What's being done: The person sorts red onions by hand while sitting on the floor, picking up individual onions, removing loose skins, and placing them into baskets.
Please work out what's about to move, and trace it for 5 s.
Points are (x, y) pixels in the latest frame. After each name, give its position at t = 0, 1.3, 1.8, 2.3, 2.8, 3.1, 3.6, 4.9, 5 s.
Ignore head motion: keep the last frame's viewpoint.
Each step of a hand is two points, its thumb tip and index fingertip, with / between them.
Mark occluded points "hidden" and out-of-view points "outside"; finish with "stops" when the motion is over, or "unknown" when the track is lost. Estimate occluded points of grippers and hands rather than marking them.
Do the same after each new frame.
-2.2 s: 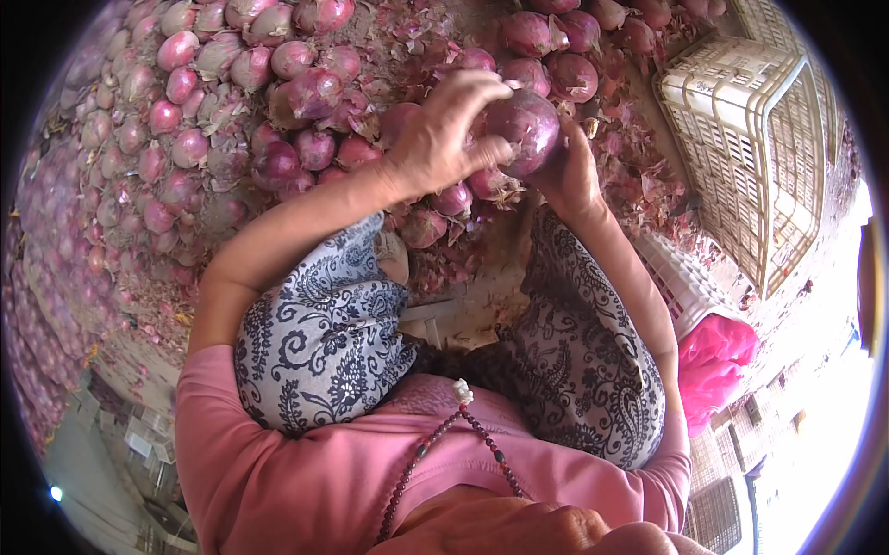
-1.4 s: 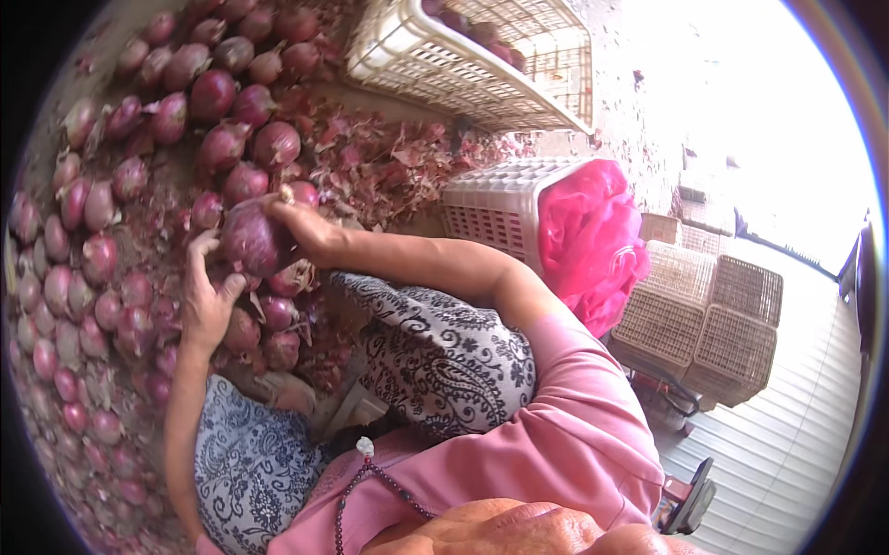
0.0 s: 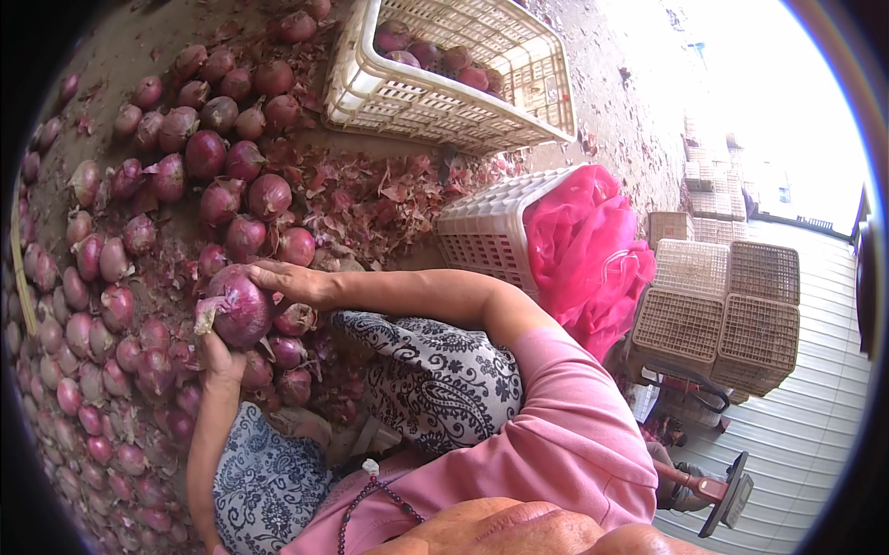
large dark purple onion: (236, 307) (243, 315) (235, 290) (179, 258) stops
red onion with brownish skin: hidden hidden (76, 234) (76, 234) (82, 227) (88, 219) (181, 287) (257, 300) (255, 303)
left hand: (199, 309)/(225, 292) (193, 310)/(231, 283) (188, 286)/(219, 264) (98, 255)/(74, 254) (92, 222)/(68, 222) (96, 209)/(75, 218) (197, 316)/(168, 251) (280, 334)/(216, 289) (281, 333)/(217, 288)
right hand: (251, 269)/(240, 271) (257, 285)/(252, 274) (262, 300)/(240, 260) (284, 279)/(278, 269) (298, 259)/(292, 251) (293, 257)/(289, 251) (211, 261)/(207, 247) (236, 305)/(226, 274) (237, 314)/(224, 277)

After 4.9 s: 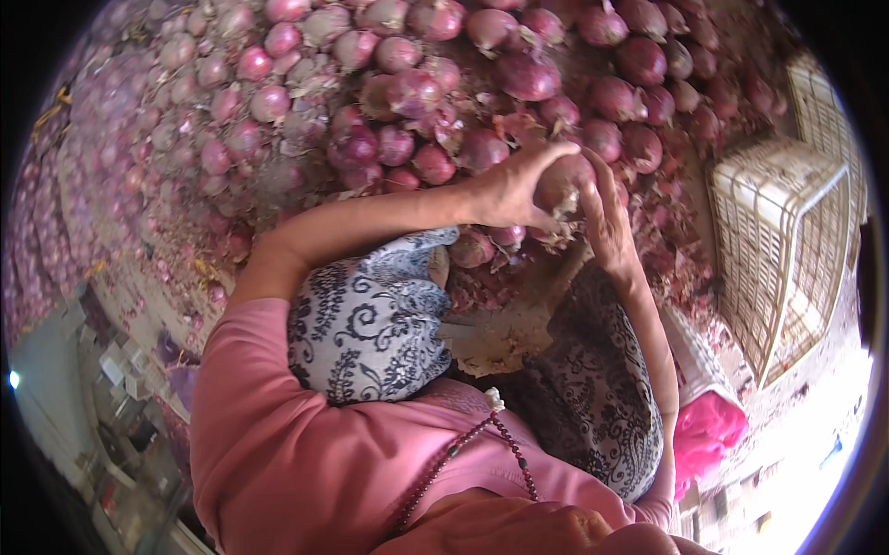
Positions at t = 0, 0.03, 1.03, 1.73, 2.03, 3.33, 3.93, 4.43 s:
red onion with brownish skin: (565, 185) (560, 183) (586, 52) stops
pink-red onion with loose skin: (385, 14) (385, 14) (378, 19) (400, 28) (505, 115) (541, 177) (537, 178) (567, 175)
left hand: (558, 230)/(575, 145) (560, 230)/(575, 145) (427, 44)/(415, 8) (412, 37)/(389, 10) (492, 89)/(518, 90) (503, 134)/(550, 166) (505, 132)/(553, 167) (552, 168)/(557, 138)
right hand: (584, 181)/(586, 148) (578, 187)/(585, 148) (612, 175)/(586, 165) (598, 191)/(584, 181) (566, 184)/(574, 153) (544, 201)/(558, 200) (570, 181)/(582, 185) (539, 199)/(572, 144)

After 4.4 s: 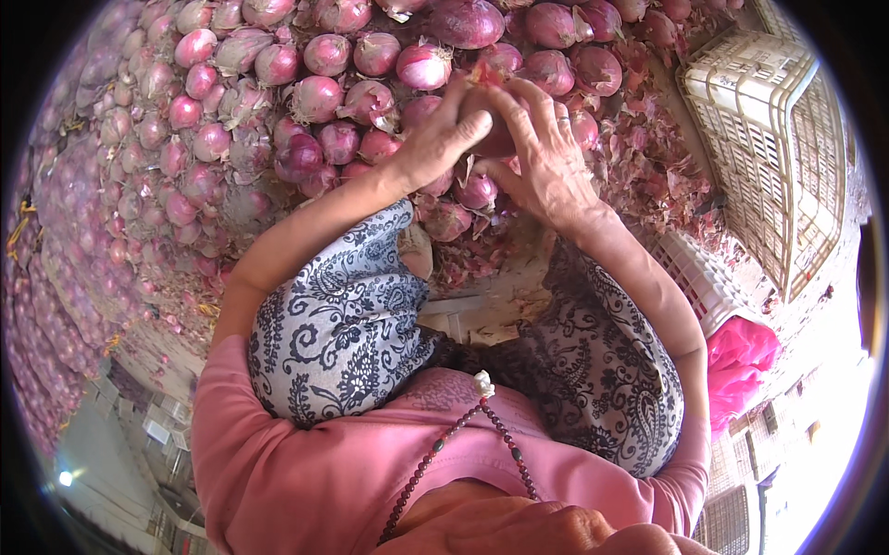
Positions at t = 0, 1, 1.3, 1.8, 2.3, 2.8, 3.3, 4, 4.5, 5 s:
pink-red onion with loose skin: (489, 122) (529, 142) (536, 132) (532, 130) (531, 125) (494, 65) stops
glossy magenta onion: (276, 64) (276, 64) (276, 64) (276, 64) (276, 64) (281, 62) (301, 56) (457, 106) (493, 123) (492, 127)
left hand: (489, 117)/(492, 83) (482, 158)/(472, 157) (496, 154)/(510, 112) (502, 158)/(509, 141) (526, 163)/(510, 100) (294, 64)/(260, 53) (318, 63)/(279, 47) (468, 137)/(448, 70) (484, 135)/(499, 97) (491, 135)/(484, 105)
right hand: (490, 153)/(505, 84) (554, 112)/(514, 118) (559, 107)/(528, 110) (548, 113)/(533, 110) (545, 123)/(542, 102) (538, 142)/(526, 128) (522, 143)/(515, 131) (490, 144)/(487, 89) (502, 150)/(518, 89) (511, 150)/(514, 130)

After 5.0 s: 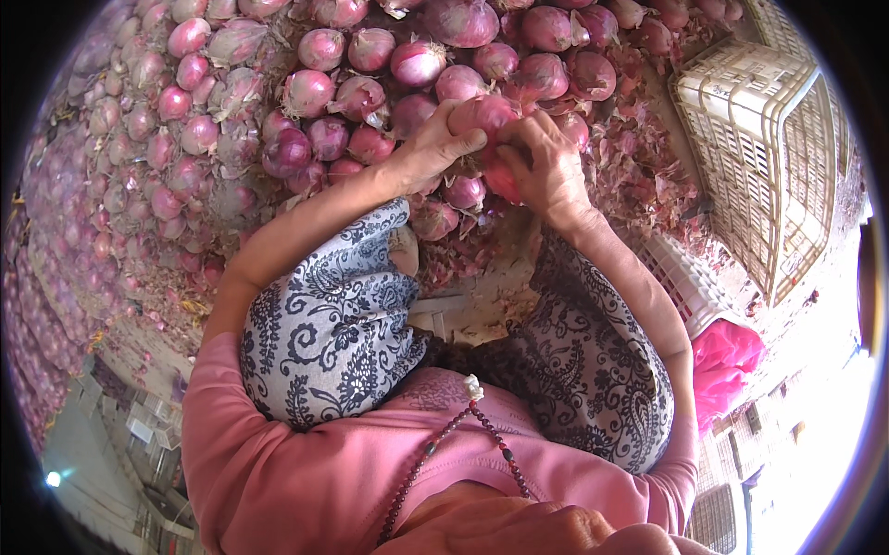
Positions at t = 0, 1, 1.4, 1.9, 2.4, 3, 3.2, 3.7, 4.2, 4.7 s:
glossy magenta onion: (486, 128) (461, 106) (528, 117) (554, 135) (510, 132) (521, 108) (515, 89) stops
dusty grey-pink onion: (236, 42) (236, 42) (236, 42) (236, 42) (236, 42) (251, 86) (258, 79) (388, 54) (468, 62) (532, 101)
left hand: (486, 136)/(478, 106) (442, 89)/(467, 89) (507, 139)/(492, 93) (450, 71)/(443, 57) (477, 92)/(497, 103) (262, 91)/(216, 84) (277, 75)/(227, 82) (336, 48)/(365, 46) (472, 87)/(465, 28) (508, 148)/(511, 43)
right hand: (505, 151)/(509, 132) (515, 135)/(519, 124) (505, 142)/(545, 81) (595, 129)/(549, 111) (551, 130)/(525, 105) (545, 124)/(525, 114) (533, 127)/(517, 115) (506, 122)/(507, 93) (535, 128)/(542, 96) (613, 88)/(540, 76)

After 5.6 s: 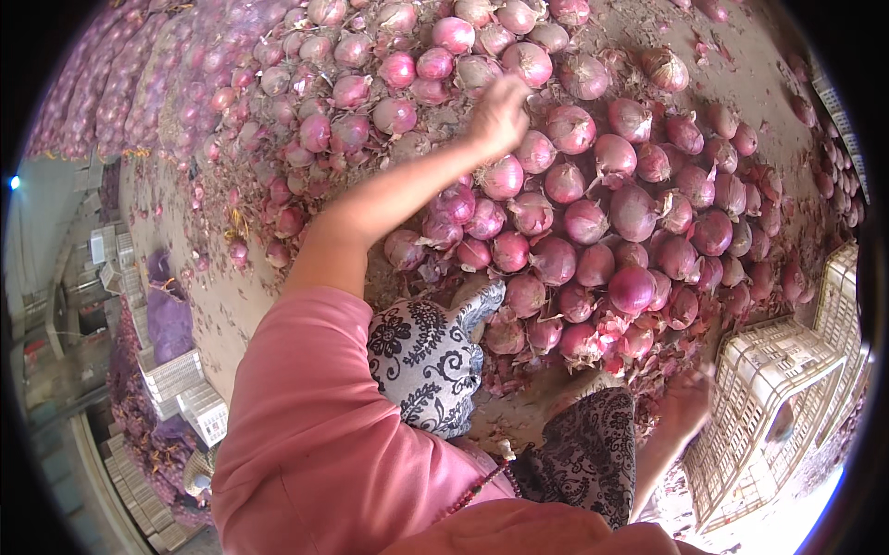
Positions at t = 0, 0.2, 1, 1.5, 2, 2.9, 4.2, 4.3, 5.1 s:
dusty red onion with dry stalk: (476, 74) (486, 82) (586, 175) (655, 340) (780, 472) hidden hidden hidden hidden
pink striped onion: (485, 218) (485, 218) (485, 218) (485, 218) (485, 218) (485, 218) (503, 229) (512, 234) (589, 318)
left hand: (517, 114)/(526, 94) (484, 88)/(493, 59) (574, 174)/(588, 162) (608, 296)/(627, 266) (561, 322)/(575, 306) (489, 133)/(483, 104) (509, 243)/(518, 212) (518, 251)/(529, 214) (598, 272)/(608, 288)
right hand: (710, 381)/(709, 360) (670, 356)/(669, 343) (637, 330)/(641, 314) (688, 360)/(665, 317) (762, 490)/(776, 444) (637, 360)/(637, 349) (620, 360)/(620, 346) (618, 353)/(618, 339) (590, 336)/(609, 302)

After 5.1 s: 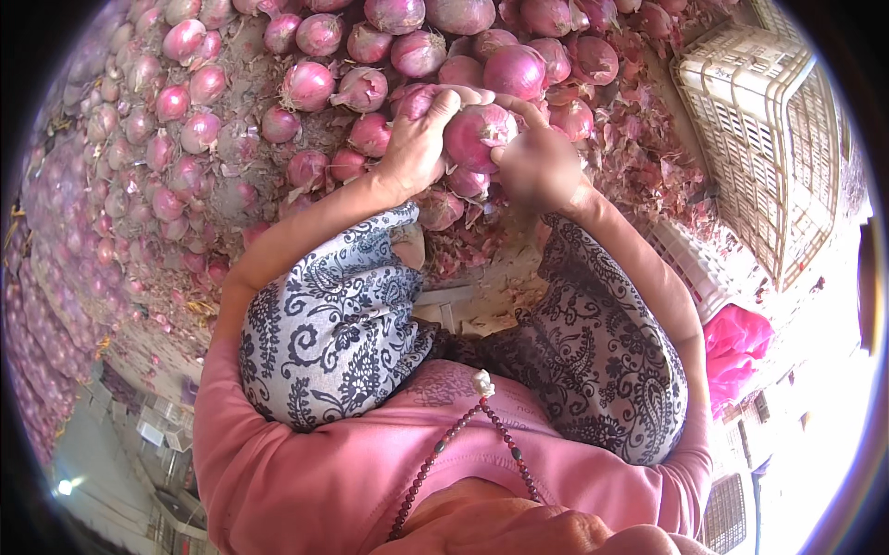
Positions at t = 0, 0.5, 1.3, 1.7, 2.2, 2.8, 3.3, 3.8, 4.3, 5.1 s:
pink striped onion: (479, 136) (470, 122) (474, 128) (448, 90) (459, 77) stops
round purple-red onion: (413, 108) (413, 108) (413, 108) (420, 110) (427, 112) (474, 130) (489, 140) (499, 136) stops
left hand: (445, 86)/(477, 92) (485, 163)/(466, 82) (483, 163)/(467, 86) (460, 114)/(453, 74) (434, 133)/(438, 86) (478, 134)/(467, 96) (498, 140)/(486, 97) (493, 136)/(488, 121) (479, 133)/(479, 128) (430, 75)/(427, 48)
right hand: (491, 153)/(495, 104) (495, 152)/(506, 100) (501, 152)/(513, 148) (522, 124)/(527, 122) (523, 132)/(517, 131) (484, 172)/(498, 98) (479, 173)/(499, 97) (486, 166)/(515, 98) (481, 171)/(502, 101) (499, 166)/(507, 99)

